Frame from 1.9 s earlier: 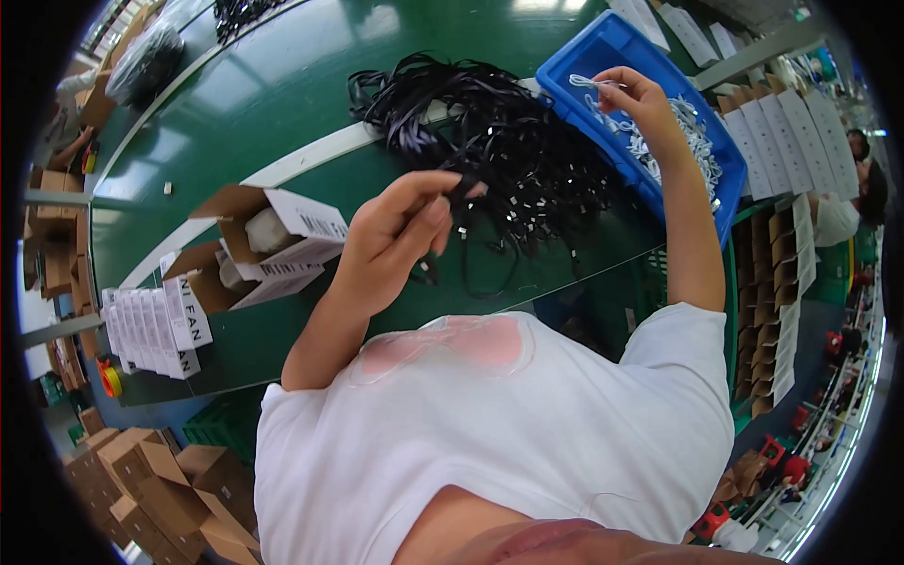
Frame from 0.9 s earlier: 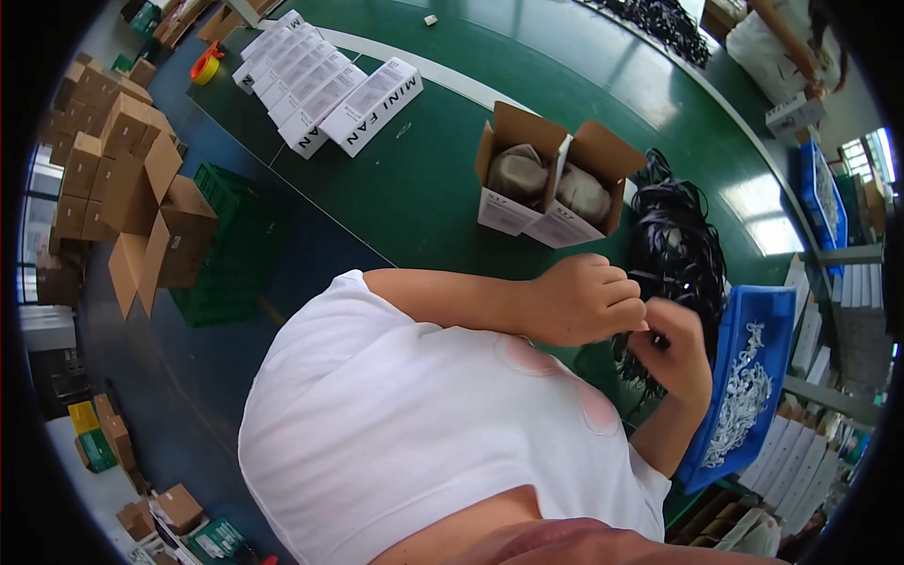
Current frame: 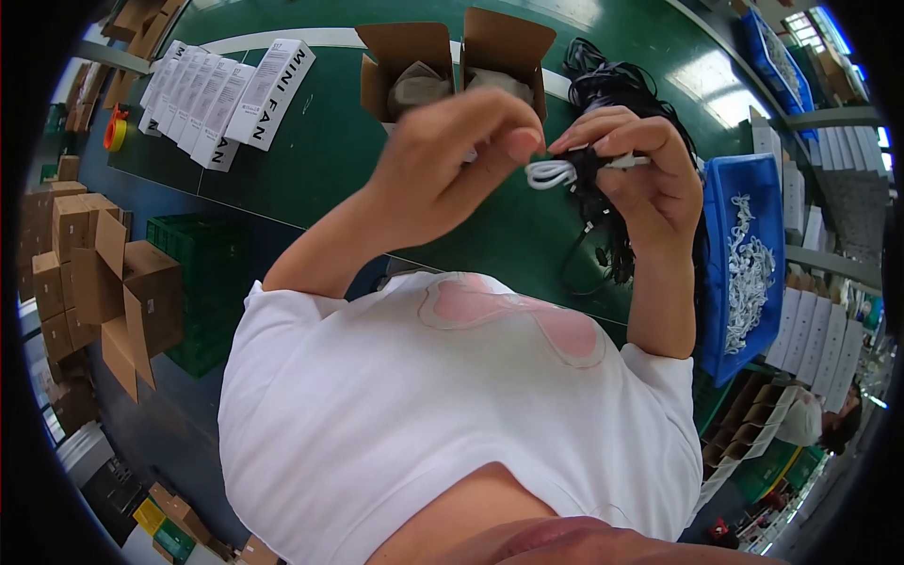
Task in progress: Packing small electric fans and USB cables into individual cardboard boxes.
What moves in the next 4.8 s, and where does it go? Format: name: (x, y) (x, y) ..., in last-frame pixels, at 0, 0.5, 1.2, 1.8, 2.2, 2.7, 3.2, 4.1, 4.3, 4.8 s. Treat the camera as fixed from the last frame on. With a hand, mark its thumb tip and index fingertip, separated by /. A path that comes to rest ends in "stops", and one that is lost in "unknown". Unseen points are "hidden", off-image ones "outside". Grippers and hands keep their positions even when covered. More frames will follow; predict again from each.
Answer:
white mini fan box: (410, 85) (410, 85) (410, 85) (426, 124) (391, 158) (395, 153) (400, 146) (400, 145) (405, 142) (330, 113)
white mini fan box: (501, 73) (499, 118) (497, 124) (497, 92) stops
coiled white USB cable: (572, 171) (514, 95) hidden hidden hidden hidden hidden hidden hidden hidden
black lanyard: (583, 165) (519, 95) hidden hidden hidden hidden hidden hidden hidden hidden
left hand: (535, 151)/(529, 139) (500, 80)/(491, 68) (501, 74)/(496, 61) (409, 174)/(410, 84) (376, 157)/(396, 104) (389, 129)/(405, 85) (400, 134)/(414, 88) (425, 179)/(419, 126) (430, 175)/(424, 118) (383, 156)/(317, 103)
right hand: (579, 187)/(592, 159) (535, 111)/(542, 80) (522, 136)/(508, 126) (470, 187)/(468, 153) (443, 186)/(425, 166) (441, 183)/(424, 170) (438, 195)/(425, 179) (447, 181)/(446, 127) (449, 177)/(446, 131) (467, 199)/(460, 173)

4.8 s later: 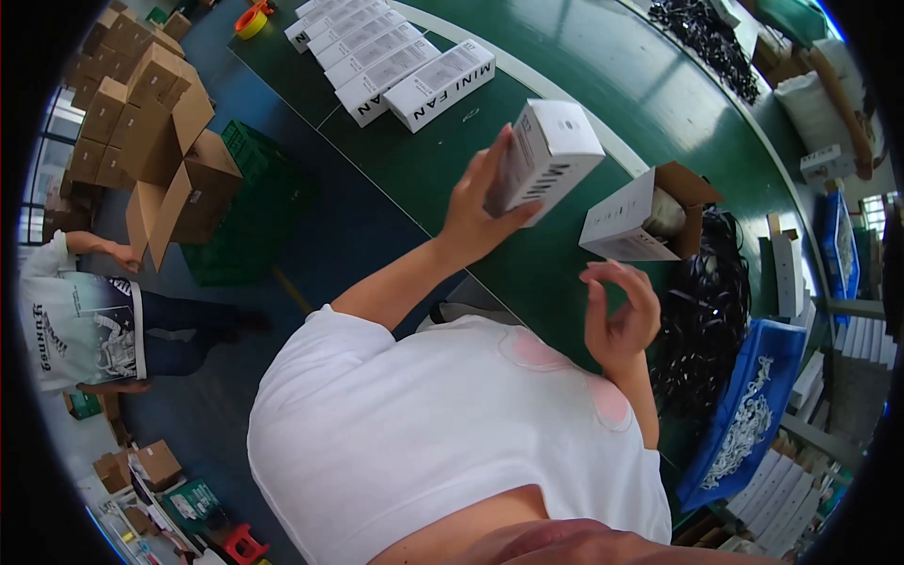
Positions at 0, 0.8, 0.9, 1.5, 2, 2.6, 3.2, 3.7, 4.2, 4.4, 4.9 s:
white mini fan box: (547, 158) (403, 32) (403, 32) (403, 32) (403, 32) hidden hidden hidden hidden hidden hidden
white mini fan box: (646, 219) (662, 231) (669, 236) (644, 231) (632, 218) (546, 119) (564, 87) hidden hidden hidden hidden
white mini fan box: hidden hidden hidden (800, 296) (800, 296) (800, 296) (800, 296) (789, 287) (792, 254) stops
white mini fan box: hidden hidden hidden hidden hidden hidden (797, 367) (797, 367) (808, 340) (812, 284) (821, 226)
white mini fan box: hidden hidden hidden hidden hidden hidden hidden (819, 384) (819, 384) (819, 384) (809, 352)
left hand: (532, 204)/(508, 129) (655, 202)/(660, 180) (662, 209)/(667, 183) (622, 238)/(644, 208) (602, 248)/(628, 190) (532, 133)/(536, 80) (619, 252)/(653, 250) (617, 289)/(644, 291) (620, 283)/(644, 284) (622, 281)/(643, 281) (698, 220)/(722, 211)
right hand: (597, 282)/(615, 265) (652, 264)/(682, 241) (653, 268)/(677, 248) (633, 260)/(674, 230) (631, 251)/(646, 237) (697, 269)/(711, 249) (772, 280)/(779, 272) (775, 297)/(787, 300) (792, 346)/(797, 357) (806, 294)/(803, 302) (785, 369)/(789, 382)

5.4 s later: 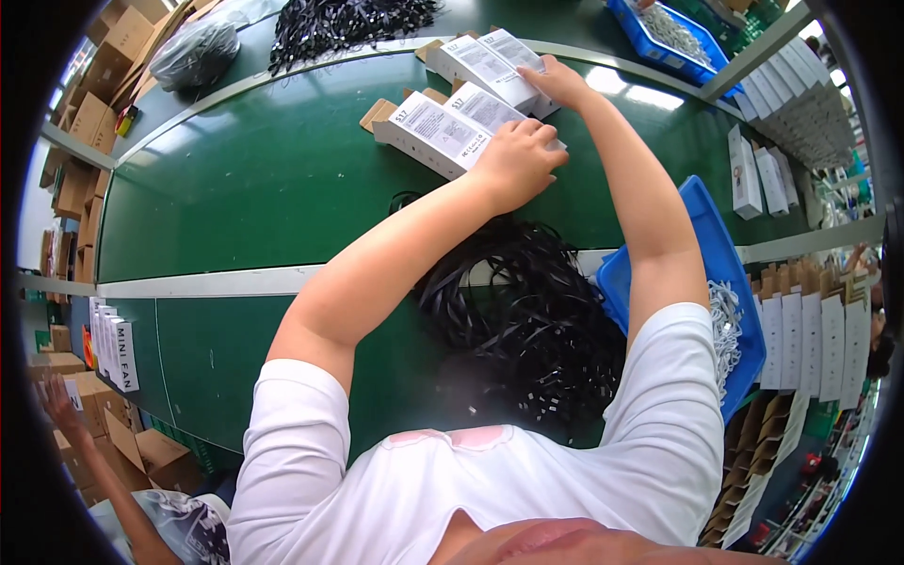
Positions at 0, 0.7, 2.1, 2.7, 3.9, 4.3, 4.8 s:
white mini fan box: (428, 134) (344, 148) (226, 395) (220, 441) stops
white mini fan box: (489, 114) (391, 145) (269, 377) (263, 438) stops
white mini fan box: (480, 71) (406, 115) (318, 372) (311, 430) stops
white mini fan box: (521, 68) (452, 105) (373, 347) (364, 429) stops
black lanyard: hidden hidden hidden hidden (510, 507) (511, 474) (458, 513)
left hand: (540, 171)/(554, 149) (383, 201)/(359, 148) (310, 383)/(237, 377) (387, 480)/(371, 490) (429, 519)/(342, 522) (447, 478)/(456, 461) (472, 491)/(469, 488)
right hand: (519, 75)/(545, 68) (458, 109)/(469, 99) (401, 368)/(378, 323) (584, 414)/(565, 409) unknown

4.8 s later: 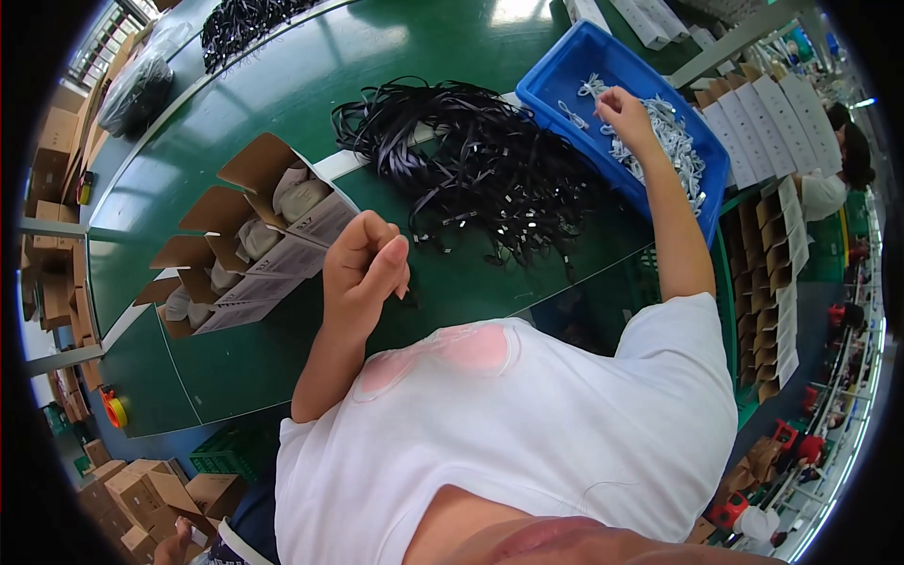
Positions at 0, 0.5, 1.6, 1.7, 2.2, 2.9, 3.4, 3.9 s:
white mini fan box: (194, 307) (194, 307) (194, 307) (194, 307) (234, 286) (236, 295) (225, 309) (219, 293)
black lanyard: (395, 275) (422, 196) (317, 319) (262, 316) (182, 303) hidden hidden hidden
coiled white USB cable: (595, 93) (424, 165) (316, 320) (273, 312) (180, 299) hidden hidden hidden
left hand: (398, 235)/(399, 241) (416, 230)/(420, 219) (302, 310)/(323, 320) (235, 326)/(232, 319) (213, 303)/(206, 285) (207, 296)/(205, 291) (222, 327)/(194, 276) (202, 322)/(174, 283)
right hand: (593, 112)/(589, 107) (426, 202)/(421, 170) (331, 322)/(305, 321) (289, 312)/(260, 307) (192, 294)/(180, 292) (229, 295)/(215, 300) (228, 314)/(209, 299) (367, 84)/(355, 75)

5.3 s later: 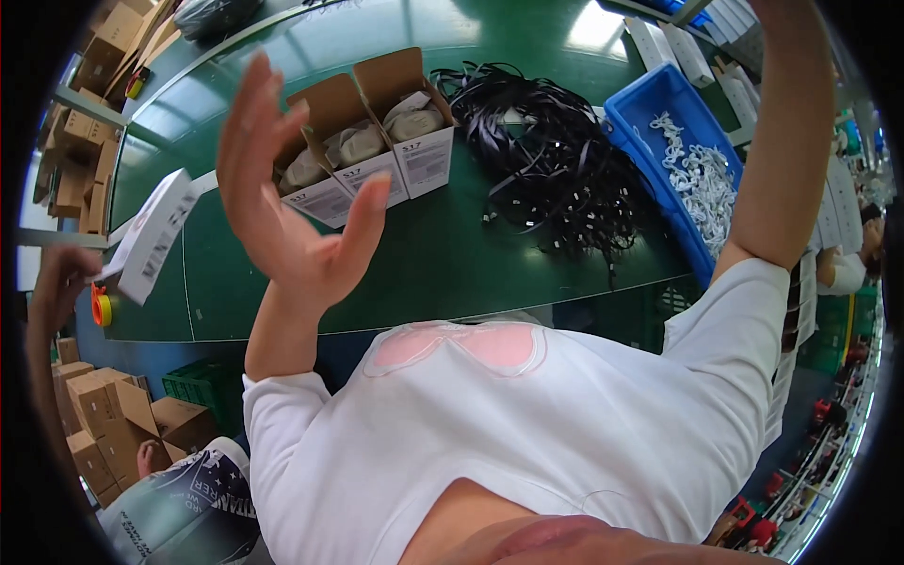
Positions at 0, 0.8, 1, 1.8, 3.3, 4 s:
black lanyard: hidden (491, 170) (521, 178) (508, 164) (308, 169) hidden
coiled white USB cable: hidden (641, 137) (645, 120) (515, 149) (320, 159) hidden
left hand: (385, 146)/(324, 91) (499, 166)/(487, 180) (506, 177)/(509, 185) (512, 227)/(497, 220) (291, 178)/(299, 162) (289, 165)/(298, 154)

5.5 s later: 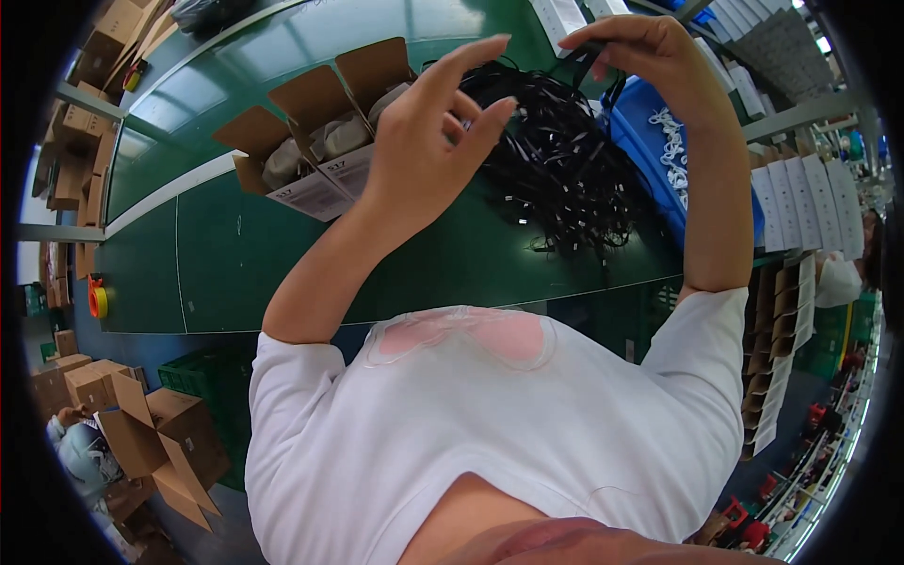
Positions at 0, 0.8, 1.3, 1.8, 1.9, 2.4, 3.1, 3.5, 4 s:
black lanyard: (583, 61) outside (625, 54) (654, 122) (677, 123) (521, 250) (536, 147) (528, 214) (490, 210)
coiled white USB cable: hidden hidden hidden hidden hidden (664, 152) (563, 116) (527, 241) (504, 204)
left hand: (503, 116)/(507, 64) outside/(506, 4) outside (685, 145)/(688, 140) (622, 107)/(627, 128) (410, 302)/(372, 265) (529, 166)/(532, 150) (513, 212)/(507, 212) (475, 209)/(465, 212)
right hand: (590, 52)/(579, 49) outside (693, 4)/outside (689, 83)/(673, 63) (774, 106)/(759, 88) (671, 164)/(669, 157) (561, 145)/(562, 118) (524, 176)/(534, 153) (498, 187)/(498, 177)

